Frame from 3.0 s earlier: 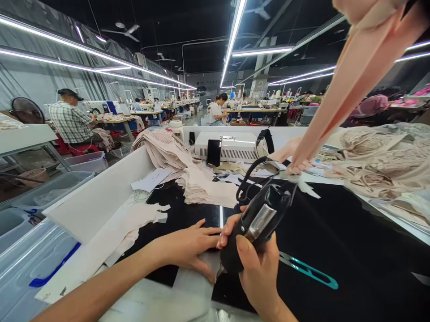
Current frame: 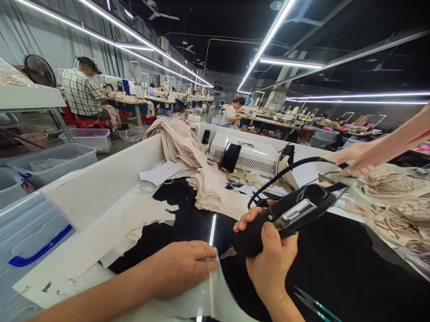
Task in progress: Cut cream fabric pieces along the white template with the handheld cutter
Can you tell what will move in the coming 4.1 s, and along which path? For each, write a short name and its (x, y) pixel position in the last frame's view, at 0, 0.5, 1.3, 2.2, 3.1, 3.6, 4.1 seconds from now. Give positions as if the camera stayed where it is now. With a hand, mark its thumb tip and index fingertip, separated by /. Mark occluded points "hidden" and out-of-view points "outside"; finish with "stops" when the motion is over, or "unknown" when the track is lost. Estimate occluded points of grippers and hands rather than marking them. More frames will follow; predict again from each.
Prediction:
black handheld electric cutter: (282, 220) (278, 220) (277, 221) (283, 229) (288, 238) (301, 247) (330, 266)
left hand: (212, 275)/(221, 269) (212, 274)/(220, 269) (212, 272)/(220, 268) (209, 271)/(219, 269) (214, 293)/(220, 291) (212, 289)/(224, 291) (214, 295)/(223, 291)
right hand: (261, 216)/(271, 207) (257, 218)/(264, 210) (256, 219)/(265, 208) (261, 227)/(270, 217) (268, 239)/(277, 225) (277, 248)/(284, 232) (297, 267)/(306, 247)

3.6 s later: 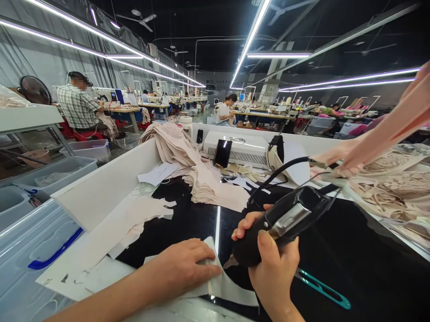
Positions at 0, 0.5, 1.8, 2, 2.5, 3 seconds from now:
black handheld electric cutter: (282, 224) (307, 236) (299, 235) (289, 231) (283, 225) (335, 216)
cream fabric piece: (212, 281) (212, 279) (196, 259) (195, 258) (186, 259) (202, 265)
left hand: (212, 272)/(222, 273) (213, 276)/(221, 273) (220, 289)/(229, 289) (221, 290)/(229, 289) (218, 286)/(229, 278) (204, 236)/(200, 241)
right hand: (257, 225)/(264, 211) (273, 238)/(282, 221) (267, 236)/(277, 220) (261, 232)/(272, 218) (260, 227)/(269, 213) (271, 250)/(273, 233)

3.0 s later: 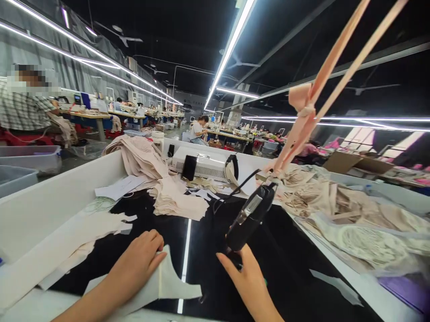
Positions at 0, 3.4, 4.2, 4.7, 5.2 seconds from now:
cream fabric piece: (160, 281) outside outside outside outside
left hand: (165, 250)/(161, 256) (199, 307)/(186, 309) outside outside outside

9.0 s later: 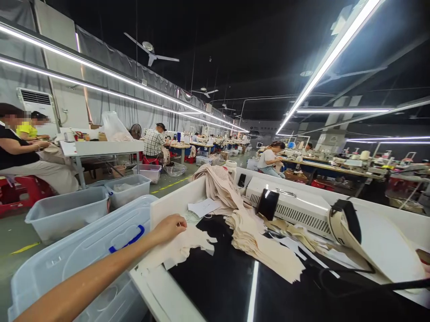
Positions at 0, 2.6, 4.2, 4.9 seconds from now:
black handheld electric cutter: (420, 304) (420, 304) (420, 304) outside
cream fabric piece: (176, 244) (233, 303) (232, 297) (233, 298)
left hand: (189, 227)/(187, 225) (251, 278)/(244, 289) outside outside

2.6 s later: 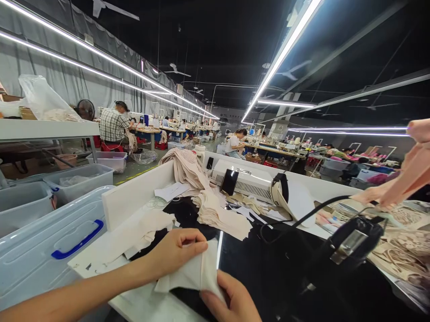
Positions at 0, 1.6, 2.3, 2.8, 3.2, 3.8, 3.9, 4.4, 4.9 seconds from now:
black handheld electric cutter: (343, 254) (343, 254) (309, 272) (297, 275) stops
left hand: (210, 246)/(205, 257) outside (228, 315)/outside (232, 320)/outside outside outside outside outside/(229, 317) outside/(228, 316)

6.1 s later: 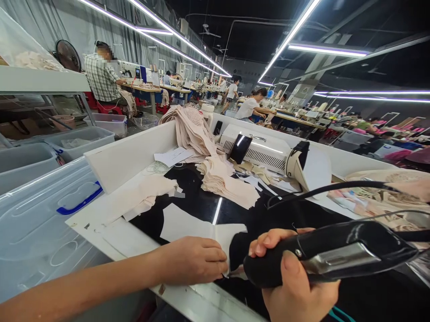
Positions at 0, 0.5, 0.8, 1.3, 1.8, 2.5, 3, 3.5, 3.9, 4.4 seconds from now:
black handheld electric cutter: (326, 255) (356, 242) (333, 232) (329, 229) (324, 227) (326, 233) (331, 237) (333, 236) (319, 228) (325, 228)
cream fabric piece: (198, 230) (194, 235) (182, 231) (179, 229) (178, 229) (179, 229) stops
left hand: (226, 274)/(227, 270) (218, 283)/(224, 282) (236, 266)/(241, 262) (235, 264)/(237, 255) (233, 264)/(239, 256) (233, 262)/(237, 257) (220, 256)/(226, 259) (222, 256)/(225, 261) stops
right hand: (279, 242)/(299, 234) (318, 229)/(335, 220) (299, 220)/(317, 213) (297, 219)/(313, 214) (291, 216)/(306, 211) (291, 221)/(308, 216) (294, 225)/(312, 219) (297, 225)/(316, 222) (286, 215)/(304, 210) (289, 217)/(307, 213)

